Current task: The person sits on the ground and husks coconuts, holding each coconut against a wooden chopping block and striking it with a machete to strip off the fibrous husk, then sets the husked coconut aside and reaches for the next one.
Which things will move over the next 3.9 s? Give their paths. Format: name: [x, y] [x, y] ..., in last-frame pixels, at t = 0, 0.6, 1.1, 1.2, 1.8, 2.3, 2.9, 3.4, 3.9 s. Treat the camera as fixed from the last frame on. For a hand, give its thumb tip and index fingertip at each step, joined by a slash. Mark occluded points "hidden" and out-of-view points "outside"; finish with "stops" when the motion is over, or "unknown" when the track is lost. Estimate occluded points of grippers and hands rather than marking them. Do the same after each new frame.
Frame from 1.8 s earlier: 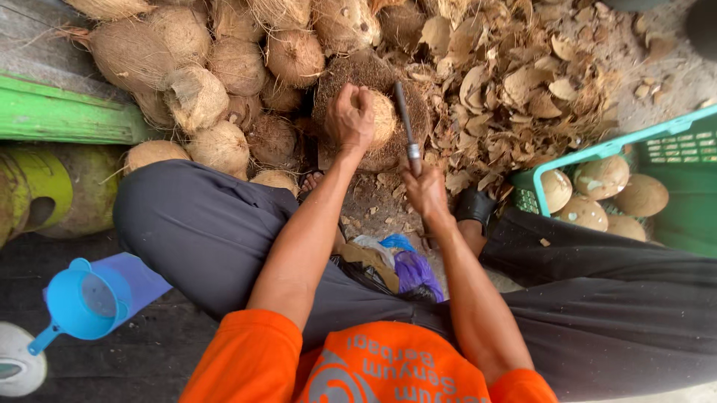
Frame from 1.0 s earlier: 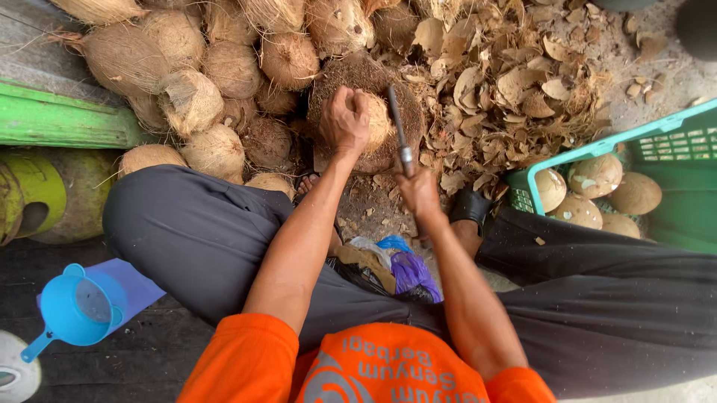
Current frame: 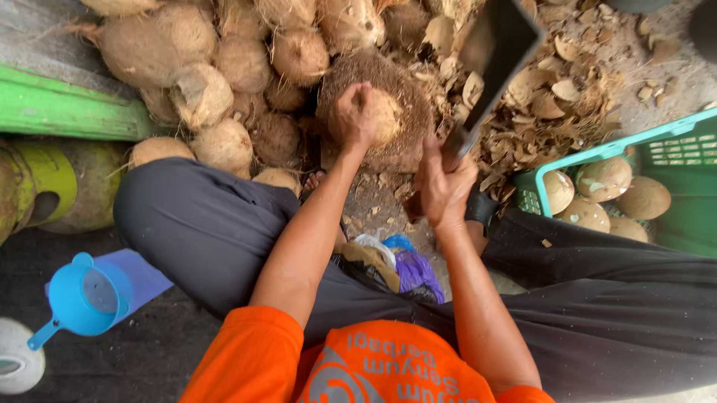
machete with wooden handle: [473, 118] [406, 142] [452, 116] [412, 146] [436, 123] [408, 138] [413, 143] [443, 122] [477, 121]
left hand: [366, 86]/[367, 101] [369, 90]/[366, 96] [375, 93]/[372, 100] [377, 92]/[373, 99] [371, 84]/[364, 84] [367, 82]/[365, 90] [358, 88]/[357, 91] [370, 82]/[368, 97] [364, 79]/[364, 100]
right hand: [420, 147]/[422, 171] [395, 165]/[399, 182] [415, 150]/[419, 167] [406, 159]/[411, 174] [410, 151]/[415, 165] [402, 150]/[404, 169] [398, 165]/[406, 180] [417, 156]/[422, 179] [421, 150]/[422, 172]

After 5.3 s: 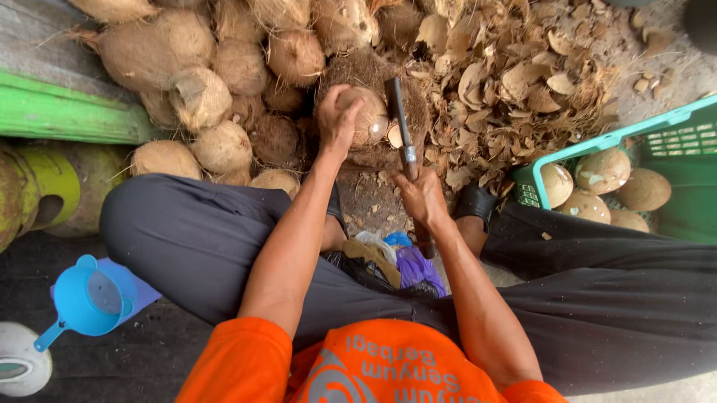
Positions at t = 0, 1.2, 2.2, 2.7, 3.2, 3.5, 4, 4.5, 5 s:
machete with wooden handle: [408, 148] [443, 115] [433, 126] [447, 120] [427, 135] [439, 122] [432, 123] [451, 120] [443, 122]
left hand: [364, 95]/[353, 96] [353, 80]/[355, 99] [353, 90]/[356, 104] [353, 87]/[354, 108] [355, 90]/[353, 108] [361, 89]/[362, 103] [367, 92]/[354, 104] [364, 84]/[362, 102] [359, 87]/[361, 106]
right hand: [393, 172]/[405, 189] [401, 149]/[406, 172] [418, 154]/[425, 163] [409, 157]/[412, 171] [400, 159]/[404, 179] [407, 162]/[410, 175] [411, 152]/[417, 168] [416, 155]/[421, 179] [408, 156]/[411, 175]

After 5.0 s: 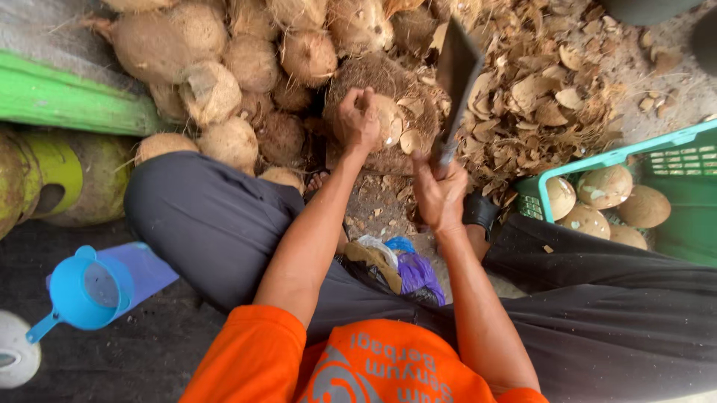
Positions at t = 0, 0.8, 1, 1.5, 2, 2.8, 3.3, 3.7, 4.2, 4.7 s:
machete with wooden handle: [451, 129] [428, 147] [440, 144] [428, 145] [432, 138] [417, 151] [447, 135] [464, 131] [413, 149] [437, 138]
right hand: [415, 161]/[417, 180] [407, 165]/[412, 181] [414, 167]/[419, 186] [402, 171]/[407, 184] [417, 162]/[423, 174] [401, 168]/[409, 180] [419, 159]/[424, 170] [419, 156]/[423, 176] [402, 165]/[405, 174] [412, 158]/[417, 173]

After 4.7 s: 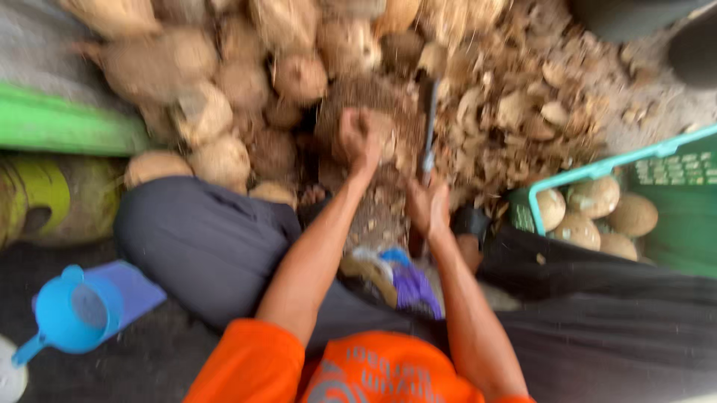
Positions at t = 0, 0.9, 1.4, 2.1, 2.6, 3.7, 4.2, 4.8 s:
machete with wooden handle: [428, 154] [417, 162] [414, 168] [433, 151] [391, 174] [444, 145] [406, 164] [446, 139]
tan coconut with chipped shell: [366, 138] [364, 138] [366, 138] [361, 135] [350, 137] [363, 133] stops
left hand: [365, 109]/[363, 115] [364, 114]/[359, 122] [363, 113]/[356, 118] [339, 110]/[339, 125] [340, 110]/[319, 117] [355, 99]/[356, 121] [358, 102]/[358, 122] [362, 101]/[359, 121]
right hand: [404, 174]/[409, 189] [404, 183]/[407, 196] [400, 185]/[408, 199] [410, 178]/[412, 193] [382, 191]/[389, 204] [412, 170]/[417, 184] [395, 175]/[398, 190] [405, 170]/[409, 191]

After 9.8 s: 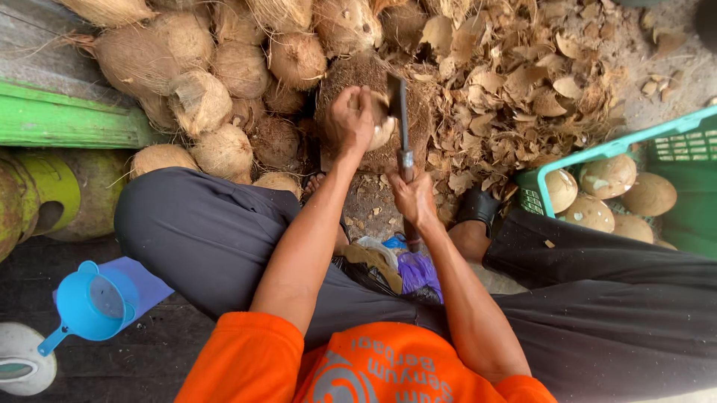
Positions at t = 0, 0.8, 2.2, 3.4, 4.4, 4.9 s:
machete with wooden handle: [404, 152] [414, 148] [410, 149] [404, 145] [426, 129] [420, 141]
left hand: [364, 90]/[366, 100] [364, 97]/[365, 104] [370, 89]/[367, 97] [366, 97]/[363, 95] [374, 97]/[354, 98] [361, 92]/[342, 97]
right hand: [394, 159]/[402, 182] [398, 167]/[398, 177] [394, 163]/[403, 179] [400, 163]/[402, 170] [402, 156]/[408, 172] [410, 160]/[419, 165]

